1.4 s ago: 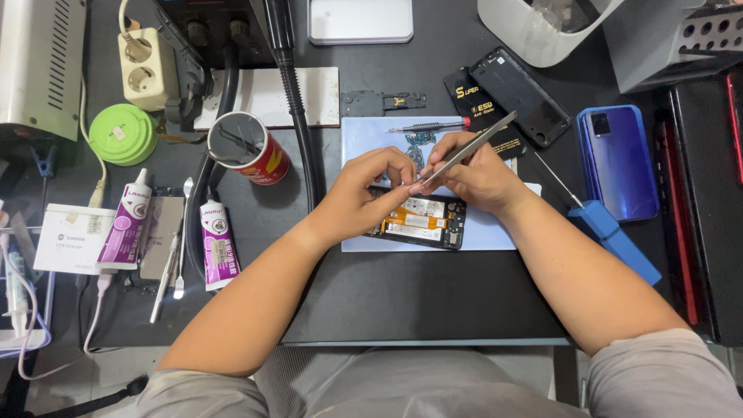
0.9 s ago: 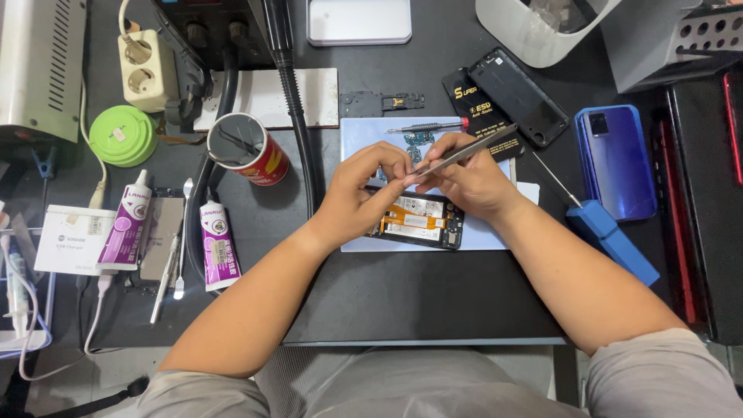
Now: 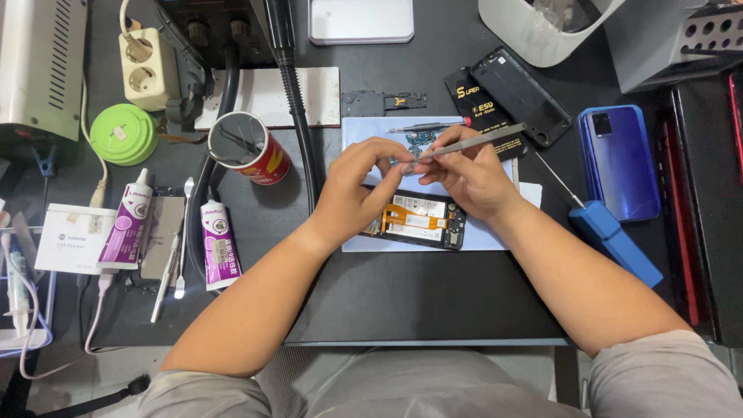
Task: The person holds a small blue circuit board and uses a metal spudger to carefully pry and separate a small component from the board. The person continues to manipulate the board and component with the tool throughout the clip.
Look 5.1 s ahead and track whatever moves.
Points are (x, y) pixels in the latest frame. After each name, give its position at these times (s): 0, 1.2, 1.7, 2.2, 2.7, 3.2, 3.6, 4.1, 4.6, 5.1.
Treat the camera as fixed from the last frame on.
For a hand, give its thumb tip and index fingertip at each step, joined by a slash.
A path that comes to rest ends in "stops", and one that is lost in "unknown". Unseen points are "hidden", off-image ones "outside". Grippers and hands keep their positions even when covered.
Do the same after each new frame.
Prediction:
long metal tweezers (pry tool): (469, 144) (478, 142) (491, 151) (495, 161) (499, 170) (502, 162) (505, 158) (519, 163) (472, 189) (484, 177)
left hand: (402, 169)/(407, 157) (407, 162)/(410, 152) (405, 161)/(411, 154) (405, 162)/(413, 156) (408, 167)/(419, 158) (410, 167)/(420, 160) (404, 167)/(412, 160) (412, 173)/(415, 166) (412, 181)/(415, 169) (410, 198)/(422, 171)
right hand: (438, 148)/(433, 144) (440, 146)/(439, 148) (440, 152)/(443, 151) (441, 159)/(446, 155) (446, 165)/(456, 162) (449, 163)/(451, 158) (452, 161)/(453, 156) (471, 155)/(456, 151) (427, 172)/(426, 169) (426, 173)/(432, 176)

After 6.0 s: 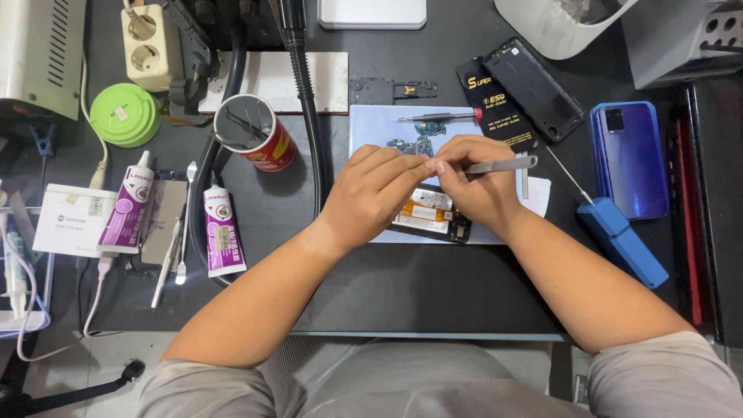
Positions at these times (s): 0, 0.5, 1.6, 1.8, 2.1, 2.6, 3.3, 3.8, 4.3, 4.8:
long metal tweezers (pry tool): (491, 167) (487, 164) (474, 177) (439, 200) (434, 205) (471, 206) (481, 190) (430, 119) (432, 131) (431, 137)
left hand: (416, 184)/(430, 161) (414, 180)/(429, 161) (413, 163)/(416, 153) (414, 168)/(418, 159) (414, 167)/(417, 157) (419, 162)/(421, 156) (419, 165)/(417, 154) (404, 169)/(396, 139) (404, 166)/(398, 136) (399, 172)/(396, 142)
right hand: (433, 162)/(435, 167) (431, 162)/(435, 168) (429, 163)/(432, 157) (423, 164)/(432, 155) (432, 166)/(438, 161) (431, 173)/(435, 154) (435, 165)/(447, 149) (444, 128)/(446, 116) (434, 136)/(433, 126) (437, 148)/(434, 134)

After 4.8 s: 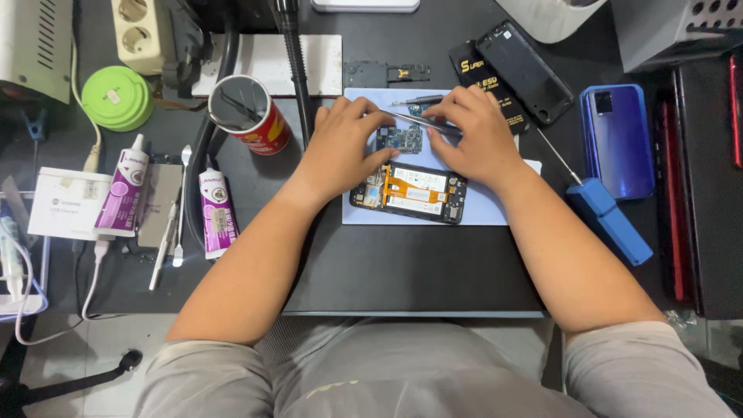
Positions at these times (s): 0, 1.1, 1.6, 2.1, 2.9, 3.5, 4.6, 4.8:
long metal tweezers (pry tool): (425, 122) (424, 120) (424, 120) (424, 120) (424, 120) (432, 121) (485, 89) (486, 99)
small blue circuit board: (418, 109) (418, 109) (418, 109) (429, 114) (413, 130) (386, 108) (398, 126) (399, 127)
left hand: (393, 157)/(390, 127) (410, 227)/(426, 166) (397, 227)/(415, 172) (416, 216)/(417, 161) (411, 151)/(411, 124) (390, 116)/(389, 95) (395, 129)/(397, 123) (395, 131)/(398, 129)
right hand: (431, 133)/(428, 119) (450, 155)/(461, 135) (443, 117)/(445, 111) (443, 115)/(440, 98) (430, 142)/(422, 138) (443, 130)/(447, 124) (447, 103)/(452, 86) (435, 113)/(444, 94)

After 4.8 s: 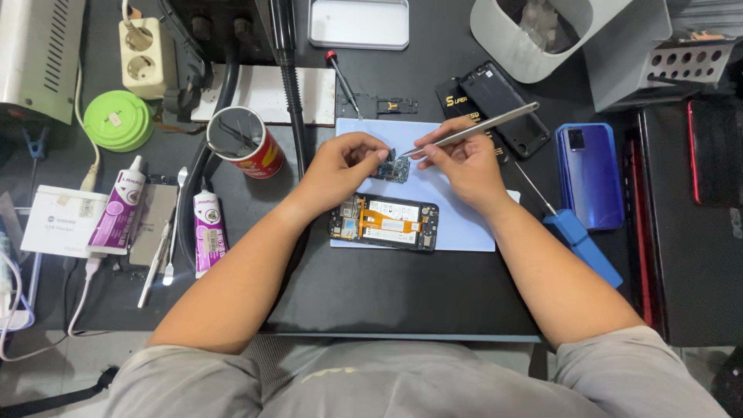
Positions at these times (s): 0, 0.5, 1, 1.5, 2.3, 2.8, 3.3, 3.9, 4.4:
long metal tweezers (pry tool): (470, 131) (465, 147) (471, 148) (482, 149) stops
left hand: (385, 157)/(388, 155) (382, 157)/(388, 153) (384, 157)/(388, 141) (387, 164)/(393, 148) (391, 170)/(396, 150) (392, 172)/(396, 152) (394, 173)/(397, 153) (391, 171)/(393, 150) (391, 167)/(393, 147)
right hand: (423, 142)/(431, 125) (423, 165)/(430, 149) (430, 160)/(433, 150) (435, 157)/(441, 147) stops

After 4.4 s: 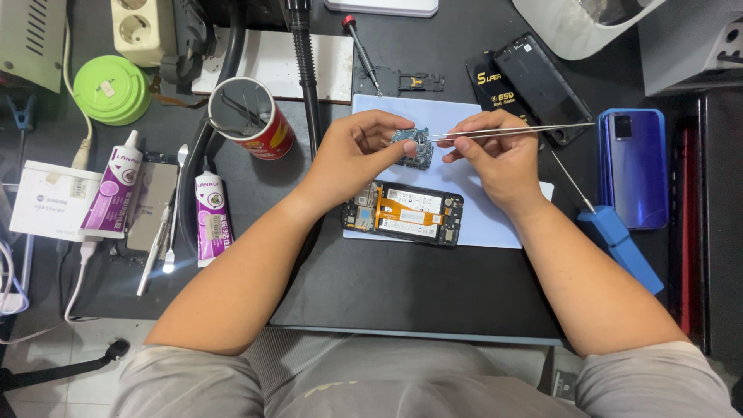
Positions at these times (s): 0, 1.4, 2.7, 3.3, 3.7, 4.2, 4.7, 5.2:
small blue circuit board: (411, 138) (413, 141) (410, 138) (414, 141) (413, 142) (413, 143) (422, 152) (423, 153)
left hand: (409, 151)/(412, 127) (415, 159)/(415, 132) (402, 147)/(405, 131) (405, 153)/(408, 135) (407, 153)/(407, 134) (405, 153)/(406, 133) (407, 162)/(414, 144) (409, 161)/(418, 143)

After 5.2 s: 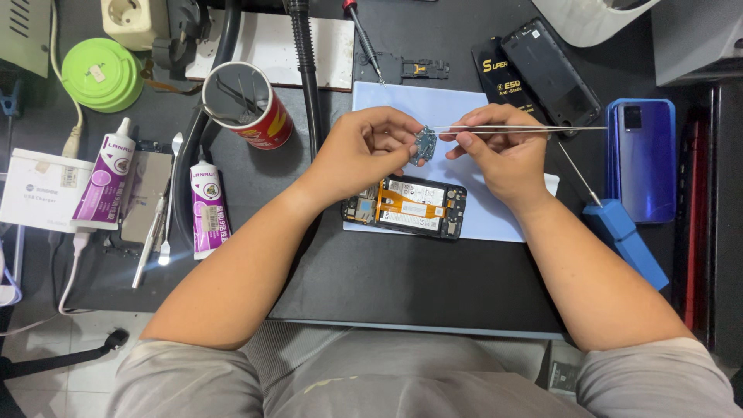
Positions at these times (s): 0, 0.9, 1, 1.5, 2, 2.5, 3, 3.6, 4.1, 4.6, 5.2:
small blue circuit board: (425, 143) (427, 145) (426, 145) (423, 143) (412, 132) (406, 128) (415, 140) (416, 139) (413, 127) (417, 129) (420, 131)
left hand: (411, 151)/(420, 133) (413, 157)/(420, 138) (413, 157)/(419, 139) (411, 148)/(423, 134) (409, 134)/(413, 118) (408, 139)/(405, 117) (413, 145)/(410, 134) (414, 151)/(413, 127) (409, 142)/(407, 115) (412, 144)/(411, 119) (413, 149)/(415, 117)

